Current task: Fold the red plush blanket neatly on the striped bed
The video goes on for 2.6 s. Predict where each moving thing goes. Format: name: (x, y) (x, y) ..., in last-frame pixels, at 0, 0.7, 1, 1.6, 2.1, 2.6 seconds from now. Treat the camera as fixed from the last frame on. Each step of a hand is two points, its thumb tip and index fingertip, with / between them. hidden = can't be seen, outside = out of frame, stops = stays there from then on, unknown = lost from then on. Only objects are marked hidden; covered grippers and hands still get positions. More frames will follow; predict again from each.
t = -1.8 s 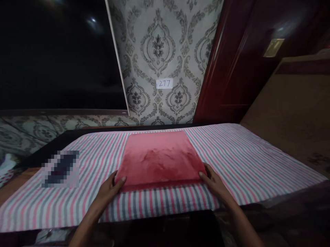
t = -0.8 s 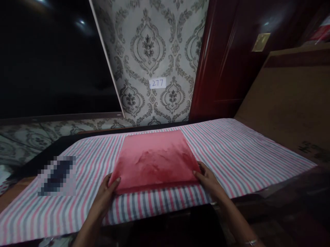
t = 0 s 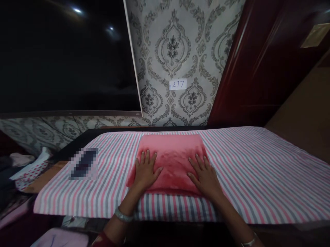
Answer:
left hand: (160, 168)/(155, 154) (153, 179)/(147, 164) (151, 182)/(148, 166) (138, 173)/(139, 165) (142, 133)/(142, 135) (146, 136)/(146, 140)
right hand: (189, 172)/(189, 159) (164, 176)/(162, 161) (185, 188)/(180, 169) (212, 183)/(204, 167) (207, 137)/(208, 137) unknown

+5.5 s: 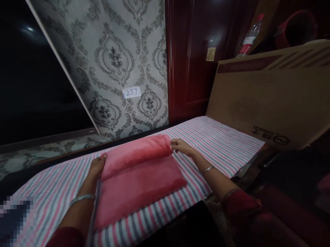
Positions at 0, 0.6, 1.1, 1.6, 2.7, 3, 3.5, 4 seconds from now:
red plush blanket: (138, 180) (138, 179) (139, 178) (139, 179) (143, 176) (144, 176) (143, 175) (142, 174)
left hand: (106, 155)/(106, 159) (106, 155)/(107, 159) (106, 155)/(106, 160) (105, 157)/(104, 161) (102, 172)/(107, 168) (104, 168)/(107, 167) (104, 171)/(107, 169) (110, 157)/(107, 160)
right hand: (170, 148)/(170, 147) (170, 145)/(170, 145) (168, 146)/(169, 147) (171, 151)/(171, 150) (172, 152)/(171, 151) (170, 153)/(171, 151) (167, 149)/(168, 138) (162, 140)/(162, 137)

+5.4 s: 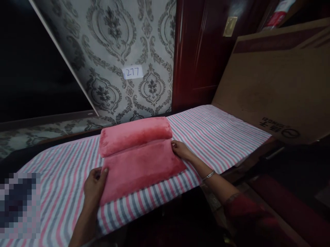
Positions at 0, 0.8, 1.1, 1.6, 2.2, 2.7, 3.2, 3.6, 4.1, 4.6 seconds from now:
left hand: (107, 169)/(104, 171) (107, 170)/(104, 173) (106, 166)/(103, 168) (102, 161)/(105, 165) (113, 179)/(111, 183) (107, 184)/(108, 186) (104, 190)/(103, 192) (98, 193)/(98, 201) (109, 168)/(106, 174) (108, 159)/(109, 161)
right hand: (171, 150)/(169, 148) (166, 147)/(164, 145) (167, 147)/(165, 146) (175, 143)/(174, 143) (175, 154)/(175, 155) (176, 161)/(174, 157) (179, 168)/(176, 162) (180, 167)/(177, 161) (175, 152)/(173, 153) (167, 141)/(167, 140)

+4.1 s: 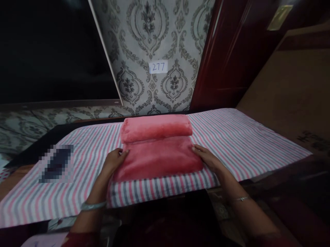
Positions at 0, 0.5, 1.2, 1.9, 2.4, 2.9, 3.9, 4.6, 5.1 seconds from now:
left hand: (128, 151)/(125, 155) (127, 143)/(127, 146) (130, 140)/(128, 141) (129, 151)/(125, 158) (129, 160)/(126, 165) (127, 175)/(120, 174) (122, 167)/(120, 167) (126, 159)/(121, 155) (153, 162)/(153, 150)
right hand: (191, 148)/(189, 149) (183, 137)/(183, 136) (182, 136)/(182, 136) (186, 140)/(184, 142) (197, 160)/(193, 160) (198, 162)/(191, 154) (195, 163)/(194, 161) (194, 157)/(193, 146) (176, 158)/(176, 146)

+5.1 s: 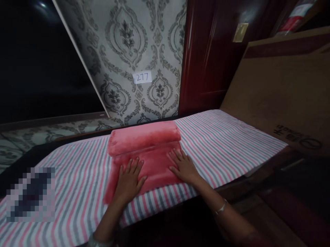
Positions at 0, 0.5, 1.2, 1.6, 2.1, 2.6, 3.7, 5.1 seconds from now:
left hand: (145, 174)/(144, 161) (121, 183)/(119, 172) (120, 133)/(116, 134) (108, 160)/(107, 147) (111, 192)/(120, 175) (109, 189)/(117, 172) (131, 172)/(126, 159) (128, 176)/(126, 164)
right hand: (168, 167)/(167, 153) (179, 157)/(175, 151) unknown

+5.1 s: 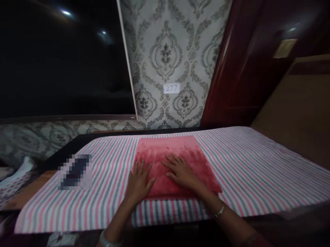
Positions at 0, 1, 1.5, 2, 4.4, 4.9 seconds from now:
red plush blanket: (171, 167) (177, 173) (183, 170) (181, 167) (172, 159) outside
left hand: (150, 176)/(149, 164) (141, 163)/(136, 154) (141, 156)/(137, 143) (139, 141)/(143, 140) unknown

